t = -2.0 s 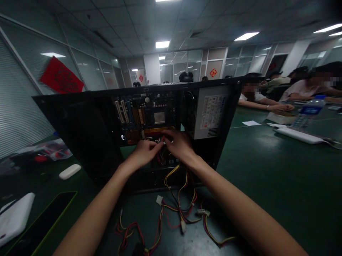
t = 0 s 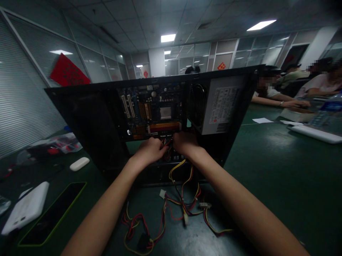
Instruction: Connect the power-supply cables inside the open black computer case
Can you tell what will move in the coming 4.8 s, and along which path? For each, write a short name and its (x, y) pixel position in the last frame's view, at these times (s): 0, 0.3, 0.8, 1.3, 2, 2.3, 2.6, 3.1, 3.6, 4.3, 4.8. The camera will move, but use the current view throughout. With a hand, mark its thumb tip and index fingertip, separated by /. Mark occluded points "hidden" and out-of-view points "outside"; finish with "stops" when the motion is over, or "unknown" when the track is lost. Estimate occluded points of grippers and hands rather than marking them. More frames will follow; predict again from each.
bundle of multicolored power-supply cables: (173, 191) (173, 191) (173, 191) (172, 192) (177, 197) (172, 195) (169, 168) (174, 171) (138, 148) (153, 149) (159, 133)
left hand: (167, 148)/(162, 153) (165, 147)/(160, 152) (165, 146)/(160, 149) (162, 148)/(162, 145) (169, 150)/(171, 152) (174, 145)/(176, 148) (171, 145)/(181, 131) (183, 160)/(187, 155) (136, 109)/(142, 116) (139, 112)/(139, 118) (160, 124)/(172, 127)
right hand: (175, 143)/(175, 142) (175, 141)/(174, 143) (175, 141)/(175, 141) (164, 141)/(166, 144) (176, 164)/(182, 162) (166, 153)/(169, 158) (177, 113)/(173, 121) (178, 112)/(170, 118) (164, 140)/(165, 139) (164, 172)/(168, 174) (172, 120)/(167, 118)

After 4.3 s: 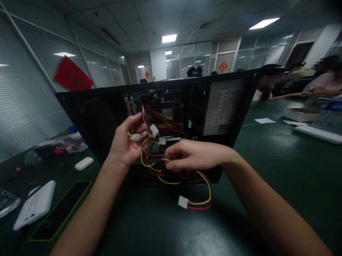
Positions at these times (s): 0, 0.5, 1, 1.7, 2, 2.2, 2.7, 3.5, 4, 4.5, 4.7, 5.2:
bundle of multicolored power-supply cables: (156, 149) (162, 134) (157, 135) (162, 134) (162, 135) (158, 135) (157, 144) (173, 149) (175, 151) (174, 152) (175, 151) (168, 144)
left hand: (143, 114)/(143, 119) (163, 125)/(175, 129) unknown
right hand: (167, 172)/(171, 173) (175, 123)/(170, 120) (165, 139)/(160, 116) (182, 129)/(168, 119) (178, 130)/(166, 120) (176, 130)/(166, 123) (169, 151)/(146, 132) (193, 154)/(186, 149) (182, 152)/(181, 152) (185, 152)/(182, 152) (186, 153)/(184, 153) (175, 138)/(172, 138)

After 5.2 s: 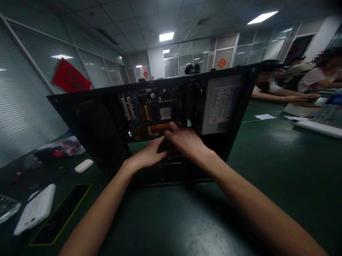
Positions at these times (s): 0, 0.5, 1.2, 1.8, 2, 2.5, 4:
bundle of multicolored power-supply cables: (167, 144) (157, 142) (155, 150) (159, 151) (162, 145) (164, 144) (169, 149)
left hand: (169, 152)/(172, 137) (149, 142)/(157, 138) (152, 148)/(154, 146) (161, 133)/(161, 133) (155, 133)/(157, 124) (156, 137)/(158, 134) (161, 141)/(164, 138)
right hand: (173, 138)/(170, 138) (166, 134)/(163, 131) (155, 157)/(150, 147) (157, 142)/(160, 148) (164, 130)/(167, 137) (166, 123)/(169, 131) (172, 140)/(172, 139)

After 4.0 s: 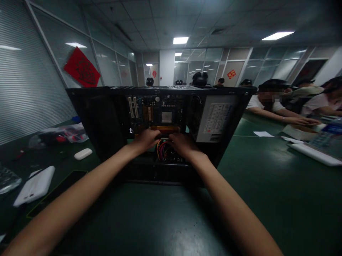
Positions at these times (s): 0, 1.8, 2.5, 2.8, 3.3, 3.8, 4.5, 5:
bundle of multicolored power-supply cables: (165, 150) (158, 149) (157, 150) (158, 150) (161, 150) (164, 151) stops
right hand: (169, 142)/(169, 142) (167, 143)/(164, 144) (166, 144)/(162, 144) (167, 144)/(161, 144) (167, 143)/(164, 143) (169, 143)/(166, 143) stops

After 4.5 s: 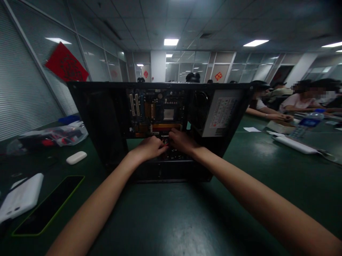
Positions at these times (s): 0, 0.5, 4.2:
left hand: (167, 148)/(162, 153) (166, 148)/(162, 150) (148, 158)/(145, 162)

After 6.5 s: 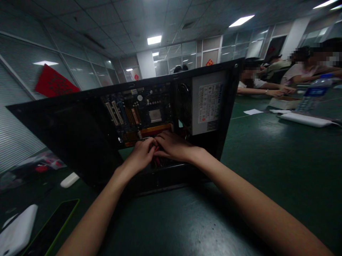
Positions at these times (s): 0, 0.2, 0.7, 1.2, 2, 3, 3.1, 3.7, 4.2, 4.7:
bundle of multicolored power-supply cables: (158, 157) (160, 156) (158, 156) (159, 157) (154, 155) (149, 152) (148, 152) (152, 152) stops
left hand: (155, 148)/(158, 148) (156, 149)/(160, 149) (152, 146)/(155, 145) (155, 143)/(157, 144) (154, 139)/(152, 144) (143, 164)/(147, 128) (143, 159)/(146, 127) (148, 147)/(150, 129) (148, 147)/(148, 131) (149, 146)/(148, 132)
right hand: (154, 155)/(157, 147) (155, 158)/(157, 147) (167, 161)/(168, 160) (158, 146)/(161, 148) (154, 144)/(156, 147) (147, 153)/(147, 165) (147, 155)/(151, 166) (148, 148)/(154, 157) (150, 145)/(157, 158) (153, 145)/(159, 156)

